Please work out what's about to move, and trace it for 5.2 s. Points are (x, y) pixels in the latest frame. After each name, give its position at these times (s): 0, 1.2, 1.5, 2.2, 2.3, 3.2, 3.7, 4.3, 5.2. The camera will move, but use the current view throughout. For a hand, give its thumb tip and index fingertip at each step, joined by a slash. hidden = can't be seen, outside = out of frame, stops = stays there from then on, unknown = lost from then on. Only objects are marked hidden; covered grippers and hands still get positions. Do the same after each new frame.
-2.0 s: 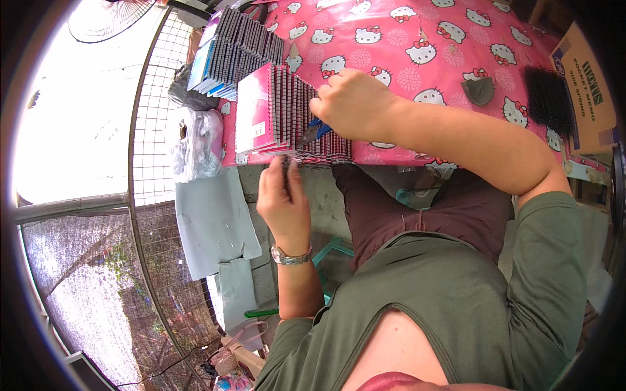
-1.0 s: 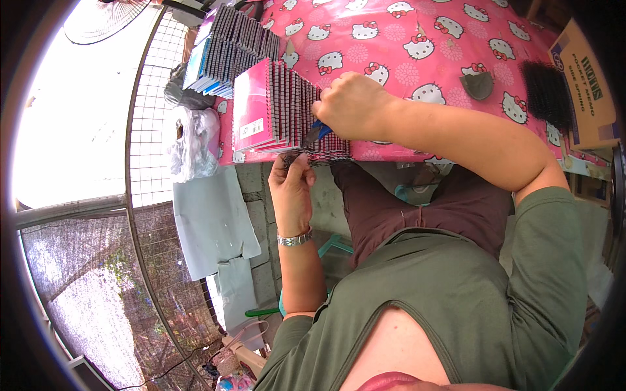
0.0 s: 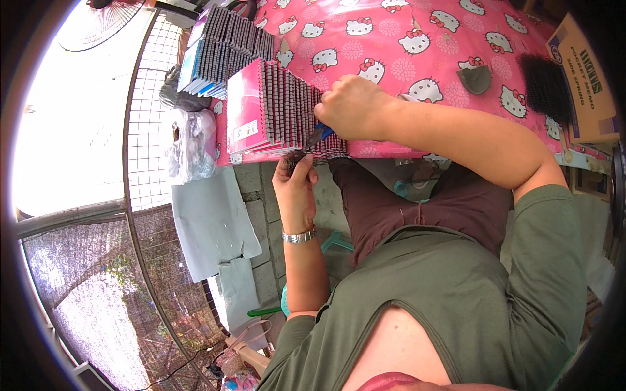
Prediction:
blue-handled wire cutters: (319, 134) (331, 128) (324, 138) (329, 140) (334, 139) (336, 138) (338, 136) (340, 140) (350, 135)
bunch of black coil offcuts: (294, 158) (296, 163) (301, 162) (315, 167) (316, 171) (310, 163) (312, 162) (317, 161) (324, 161)
left hand: (306, 156)/(302, 158) (308, 159)/(303, 159) (312, 157)/(308, 156) (320, 157)/(312, 155) (323, 161)/(313, 156) (323, 159)/(315, 159) (325, 157)/(317, 158) (333, 156)/(325, 157) (337, 156)/(331, 156)
right hand: (340, 121)/(337, 112) (342, 116)/(340, 109) (343, 126)/(342, 119) (343, 126)/(347, 122) (347, 126)/(345, 120) (346, 125)/(345, 119) (347, 121)/(347, 117) (349, 124)/(350, 120) (357, 122)/(356, 117)

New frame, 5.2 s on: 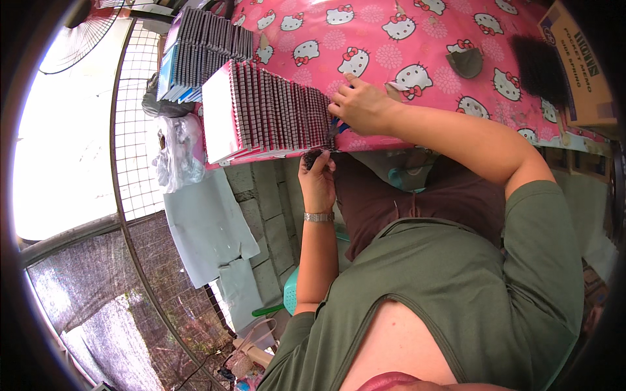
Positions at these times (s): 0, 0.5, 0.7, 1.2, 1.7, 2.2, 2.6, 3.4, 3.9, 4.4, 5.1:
blue-handled wire cutters: (336, 129) (337, 130) (336, 135) (338, 136) (340, 138) (343, 137) (342, 137) (371, 125) (389, 127) (312, 133) (298, 155)
bunch of black coil offcuts: (312, 158) (314, 157) (313, 157) (316, 156) (318, 158) (322, 157) (325, 156) (317, 166) (160, 146) hidden hidden
left hand: (326, 152)/(319, 152) (326, 151)/(317, 151) (328, 150)/(320, 150) (332, 151)/(321, 150) (335, 152)/(322, 152) (339, 151)/(326, 151) (339, 152)/(329, 152) (313, 164)/(311, 162) (141, 166)/(161, 165) (204, 109)/(200, 105) (258, 120)/(247, 103)
right hand: (343, 115)/(342, 110) (343, 115)/(343, 111) (347, 125)/(350, 121) (349, 125)/(351, 122) (351, 127)/(353, 124) (355, 126)/(356, 124) (351, 128)/(354, 125) (378, 125)/(373, 115) (393, 128)/(389, 115) (321, 144)/(309, 115) (292, 153)/(293, 152)

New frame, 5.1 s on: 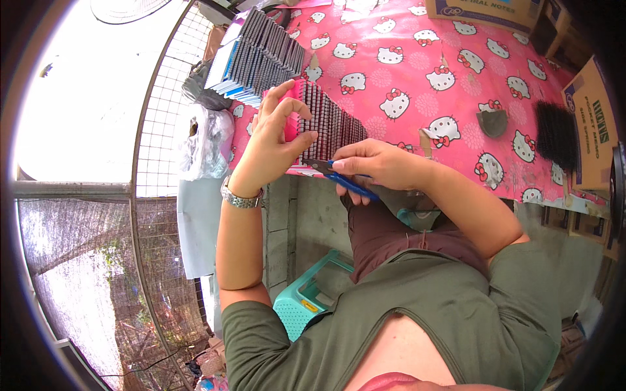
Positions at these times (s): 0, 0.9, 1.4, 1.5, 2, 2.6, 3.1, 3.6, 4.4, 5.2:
blue-handled wire cutters: (338, 176) (345, 166) (338, 160) (348, 157) (351, 160) (343, 166) (351, 169) (358, 159) (357, 172) (362, 163)
right hand: (335, 173)/(333, 172) (340, 167)/(343, 162) (346, 177)/(344, 165) (350, 170)/(344, 149) (351, 168)/(345, 151) (349, 174)/(349, 164) (353, 176)/(352, 165) (356, 174)/(355, 159) (358, 180)/(358, 173) (359, 174)/(358, 161)

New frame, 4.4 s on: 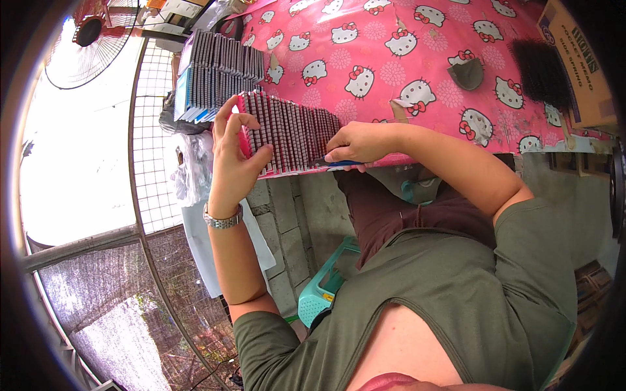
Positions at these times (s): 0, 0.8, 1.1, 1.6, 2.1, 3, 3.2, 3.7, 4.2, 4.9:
blue-handled wire cutters: (334, 162) (337, 153) (329, 161) (341, 161) (335, 159) (348, 149) (346, 149) (344, 157) (353, 149) (353, 149)
right hand: (335, 171)/(337, 162) (335, 165)/(333, 151) (339, 170)/(341, 159) (344, 170)/(343, 160) (344, 166)/(341, 155) (350, 161)/(346, 149) (351, 162)/(346, 149) stops

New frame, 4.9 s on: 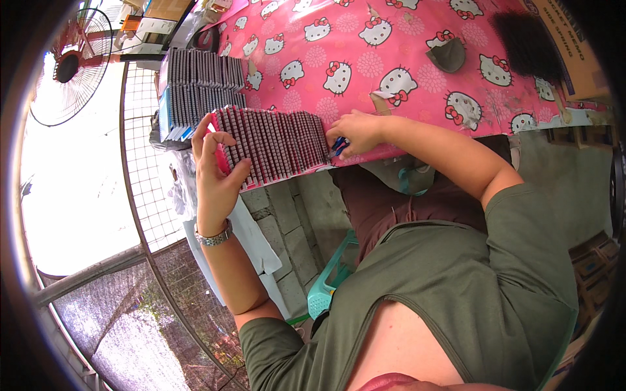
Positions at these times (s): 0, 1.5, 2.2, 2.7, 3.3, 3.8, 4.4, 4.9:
blue-handled wire cutters: (338, 147) (342, 152) (342, 153) (342, 153) (339, 157) (337, 161) (358, 125) (365, 117)
stack of pink spiral notebooks: (266, 146) (266, 146) (266, 146) (266, 146) (266, 146) (266, 146) (259, 149) (274, 119)
left hand: (238, 163)/(229, 145) (242, 164)/(230, 144) (242, 164)/(230, 145) (323, 164)/(326, 151) (314, 164)/(322, 152) (292, 201)/(296, 194) (282, 166)/(292, 155) (304, 157)/(311, 148)
right hand: (342, 159)/(335, 146) (352, 162)/(340, 143) (343, 161)/(345, 151) (354, 159)/(342, 143) (339, 161)/(337, 152) (344, 166)/(340, 151) (354, 136)/(362, 121) (362, 111)/(358, 114)

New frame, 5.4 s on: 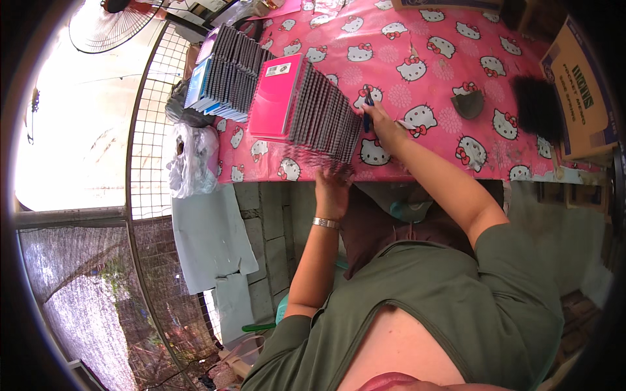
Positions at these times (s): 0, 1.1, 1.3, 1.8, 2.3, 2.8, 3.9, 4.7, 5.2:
blue-handled wire cutters: (368, 111) (329, 108) (324, 111) (334, 107) (332, 109) (339, 108) (339, 116) (343, 121) (343, 124)
small bunch of black coil offcuts: hidden hidden hidden (292, 143) (296, 149) (294, 146) (300, 150) (303, 151) (306, 153)
left hand: (316, 166)/(333, 160) (310, 140)/(306, 142) (307, 140)/(304, 140) (302, 140)/(299, 140) (314, 141)/(306, 139) (308, 145)/(303, 141) (315, 145)/(310, 144) (314, 148)/(311, 148) (319, 150)/(314, 151)
right hand: (365, 119)/(361, 110) (348, 101)/(331, 87) (340, 98)/(330, 90) (342, 89)/(341, 85) (346, 107)/(338, 91) (346, 95)/(344, 90) (347, 103)/(347, 98) (356, 109)/(358, 106) (357, 113)/(358, 110)

